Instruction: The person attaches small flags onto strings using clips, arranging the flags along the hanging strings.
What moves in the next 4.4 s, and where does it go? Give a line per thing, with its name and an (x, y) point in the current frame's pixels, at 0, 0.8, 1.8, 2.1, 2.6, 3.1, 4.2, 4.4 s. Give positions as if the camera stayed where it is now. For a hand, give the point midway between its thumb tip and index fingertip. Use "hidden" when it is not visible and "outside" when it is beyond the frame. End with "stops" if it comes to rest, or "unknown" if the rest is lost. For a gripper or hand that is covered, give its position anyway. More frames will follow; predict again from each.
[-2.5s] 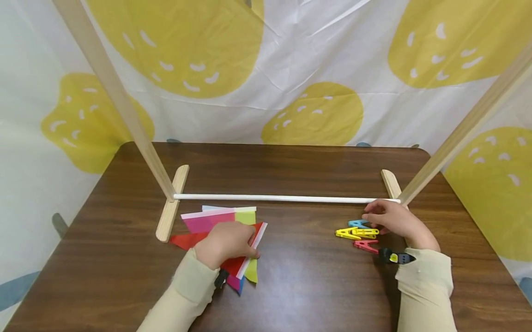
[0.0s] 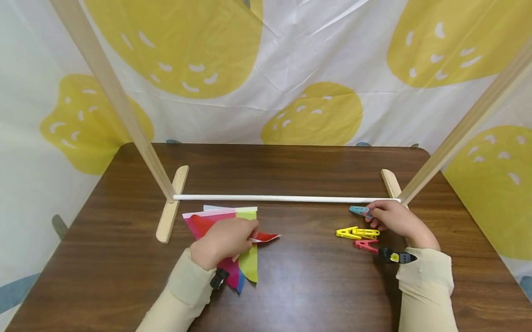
red triangular flag: (233, 235) (242, 244) (247, 231) (244, 232) (237, 210) (231, 209) (237, 202) (231, 200)
left hand: (257, 240) (256, 224) (261, 207) (253, 205) (243, 187) (241, 189) (237, 188) (230, 186)

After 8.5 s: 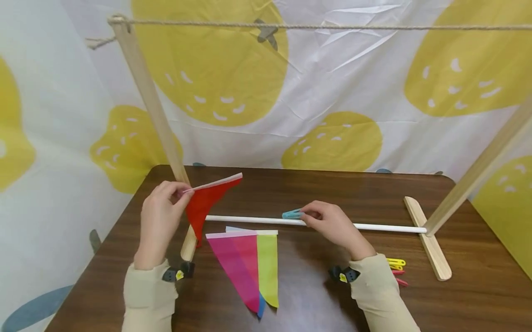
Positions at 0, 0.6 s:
light blue clip: (293, 214) (275, 216)
right hand: (301, 214) (283, 214)

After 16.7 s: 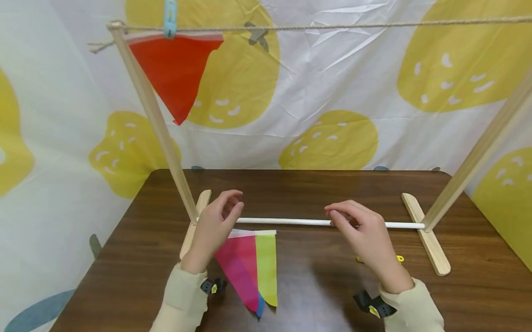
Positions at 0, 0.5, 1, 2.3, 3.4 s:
left hand: (247, 198) (241, 200) (246, 205) (249, 227) (253, 233)
right hand: (328, 209) (348, 205) (355, 207) (359, 234) (354, 247)

